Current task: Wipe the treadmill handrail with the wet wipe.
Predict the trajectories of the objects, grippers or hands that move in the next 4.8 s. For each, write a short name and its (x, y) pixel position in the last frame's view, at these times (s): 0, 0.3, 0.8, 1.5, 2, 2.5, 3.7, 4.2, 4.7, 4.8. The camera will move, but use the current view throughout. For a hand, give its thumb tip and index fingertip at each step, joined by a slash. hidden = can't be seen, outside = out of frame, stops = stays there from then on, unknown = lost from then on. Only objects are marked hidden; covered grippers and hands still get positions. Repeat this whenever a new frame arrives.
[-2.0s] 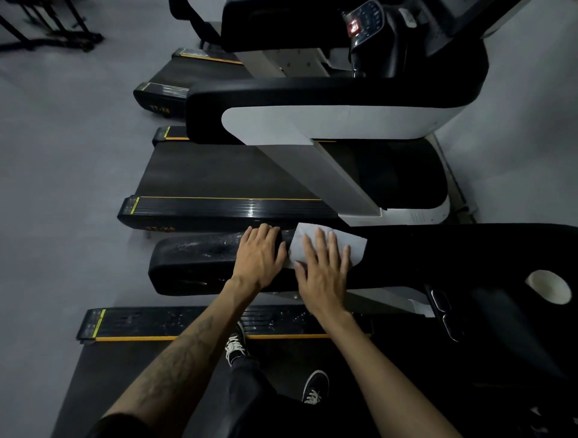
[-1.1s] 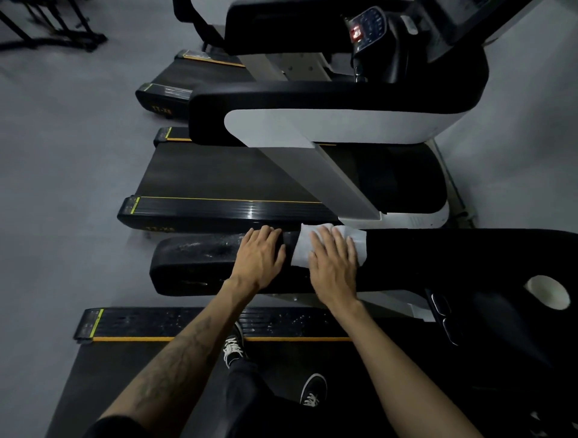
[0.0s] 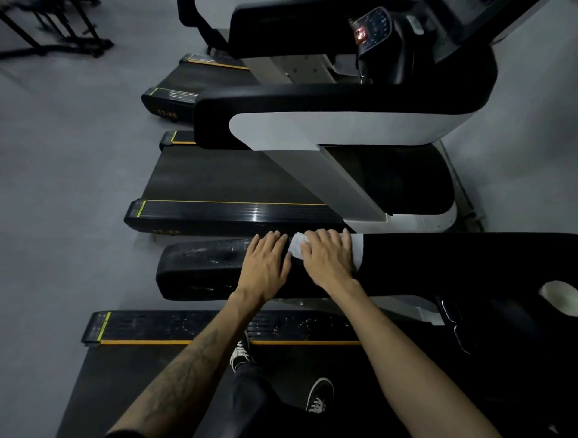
white wet wipe: (327, 249) (341, 243) (329, 246) (287, 251) (290, 249) (290, 249) (285, 252) (291, 253) (289, 255) (284, 256)
left hand: (288, 252)/(283, 235) (288, 253)/(282, 237) (285, 254)/(281, 236) (243, 259)/(236, 238) (237, 263)/(229, 240) (228, 264)/(216, 239) stops
right hand: (307, 242)/(310, 235) (320, 239)/(327, 237) (312, 238)/(316, 237) (266, 244)/(270, 236) (269, 240)/(275, 236) (270, 237)/(278, 241) (267, 259)/(270, 241) (280, 265)/(274, 245) (266, 269)/(279, 243) (250, 266)/(273, 242)

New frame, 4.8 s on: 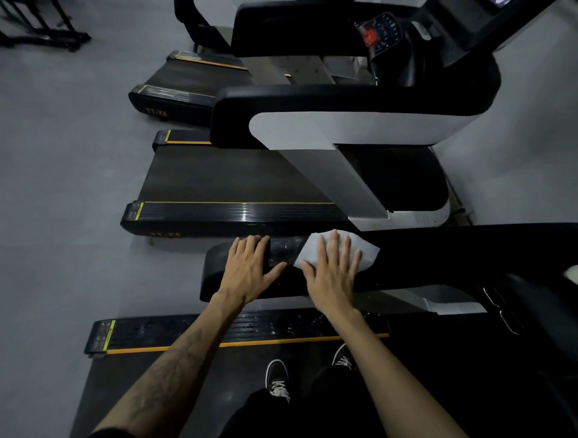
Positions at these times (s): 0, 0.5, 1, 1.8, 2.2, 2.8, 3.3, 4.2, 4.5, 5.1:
white wet wipe: (337, 251) (336, 250) (330, 250) (333, 245) (324, 245) (314, 247) (306, 248) (300, 246) stops
left hand: (284, 261)/(265, 237) (283, 261)/(264, 239) (282, 255)/(266, 239) (282, 254)/(265, 238) (272, 255)/(262, 237) (252, 254)/(238, 240) (251, 255)/(239, 240) (235, 259)/(223, 242) (235, 262)/(224, 242) (229, 265)/(219, 243)
right hand: (305, 262)/(323, 238) (306, 262)/(319, 237) (303, 263)/(310, 239) (311, 243)/(316, 227) (306, 253)/(306, 236) (291, 244)/(296, 230) (281, 244)/(288, 228) (277, 235)/(286, 241) (273, 253)/(272, 238) (277, 251)/(283, 234)

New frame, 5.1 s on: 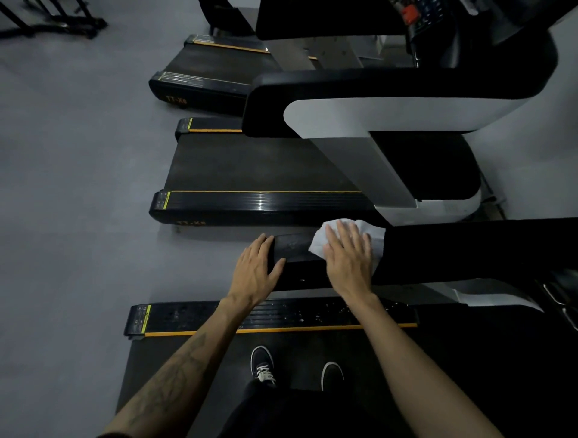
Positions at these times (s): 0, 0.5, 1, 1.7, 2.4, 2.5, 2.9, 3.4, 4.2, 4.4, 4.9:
white wet wipe: (348, 242) (338, 244) (327, 244) (310, 252) (309, 244) (296, 246) (300, 245) (286, 247) (273, 251) (270, 252) (263, 256)
left hand: (283, 259)/(270, 236) (280, 260)/(267, 238) (274, 261)/(266, 243) (263, 259)/(259, 243) (257, 267)/(253, 251) (256, 269)/(253, 253) (248, 268)/(244, 256) (237, 268)/(230, 254) (235, 279)/(231, 271) (246, 282)/(243, 278) (246, 286)/(246, 282)
right hand: (330, 245)/(332, 227) (316, 248)/(325, 227) (302, 245)/(310, 228) (298, 270)/(291, 249) (287, 248)/(294, 232) (274, 250)/(279, 235) (277, 241)/(286, 231) (261, 240)/(271, 236) (262, 275)/(255, 268) (246, 265)/(254, 253) (245, 283)/(244, 260)

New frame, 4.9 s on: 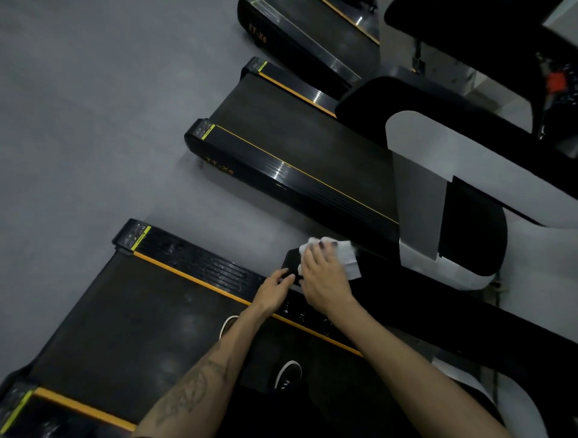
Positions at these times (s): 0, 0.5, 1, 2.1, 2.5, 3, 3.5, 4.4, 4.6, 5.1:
white wet wipe: (330, 258) (311, 258) (294, 261) (349, 267) (372, 289) (347, 278) (326, 287) (310, 283) (333, 293) (320, 294)
left hand: (292, 275)/(288, 269) (272, 273)/(273, 276) (262, 277)/(265, 279) (301, 257)/(305, 257) (332, 273)/(345, 254) (306, 263)/(331, 264) (348, 267)/(369, 270) (357, 275)/(369, 271) (373, 287)/(391, 287) (373, 279)/(393, 292)
right hand: (300, 276)/(305, 250) (289, 278)/(291, 251) (278, 283)/(277, 258) (337, 282)/(325, 266) (370, 304)/(363, 278) (329, 290)/(345, 282) (310, 270)/(338, 287) (302, 263)/(321, 288) (323, 271)/(346, 294) (315, 276)/(332, 298)

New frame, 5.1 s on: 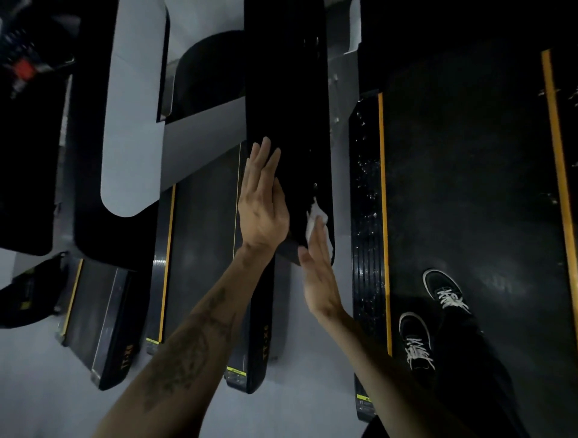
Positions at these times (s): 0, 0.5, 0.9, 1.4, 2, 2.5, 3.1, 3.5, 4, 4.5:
white wet wipe: (319, 229) (316, 238) (320, 240) (318, 235) (328, 234) (331, 236) (332, 200) (332, 209) (329, 202) (326, 192)
right hand: (301, 245)/(317, 214) (296, 257)/(312, 226) (298, 258)/(316, 229) (301, 252)/(314, 220) (314, 245)/(328, 226) (320, 242)/(332, 233) (324, 199)/(334, 193) (322, 215)/(331, 202) (318, 209)/(330, 195) (319, 200)/(327, 188)

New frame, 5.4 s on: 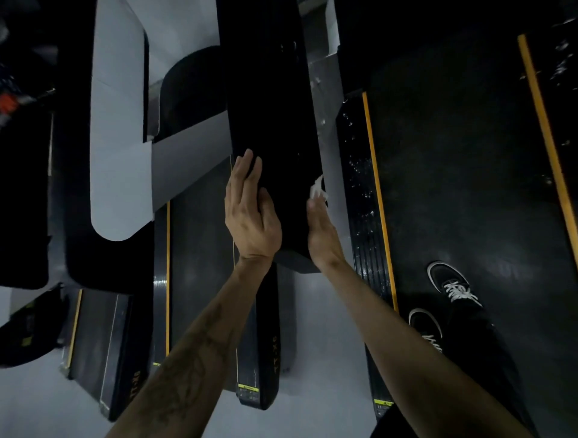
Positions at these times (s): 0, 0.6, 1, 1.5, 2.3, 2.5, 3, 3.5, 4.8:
white wet wipe: (318, 191) (310, 177) (308, 181) (305, 185) (297, 126) (296, 136) (297, 124) (294, 118) (310, 136)
left hand: (259, 191)/(257, 162) (261, 189)/(259, 158) (260, 184)/(259, 158) (260, 183)/(259, 157) (247, 131)/(246, 109) (253, 115)/(250, 93) (265, 117)/(254, 93) stops
right hand: (307, 197)/(315, 187) (293, 175)/(305, 158) (297, 195)/(304, 171) (294, 200)/(294, 177) (290, 141)/(289, 122) (281, 152)/(277, 131) (289, 144)/(284, 123) (287, 137)/(285, 115) (290, 152)/(300, 125)

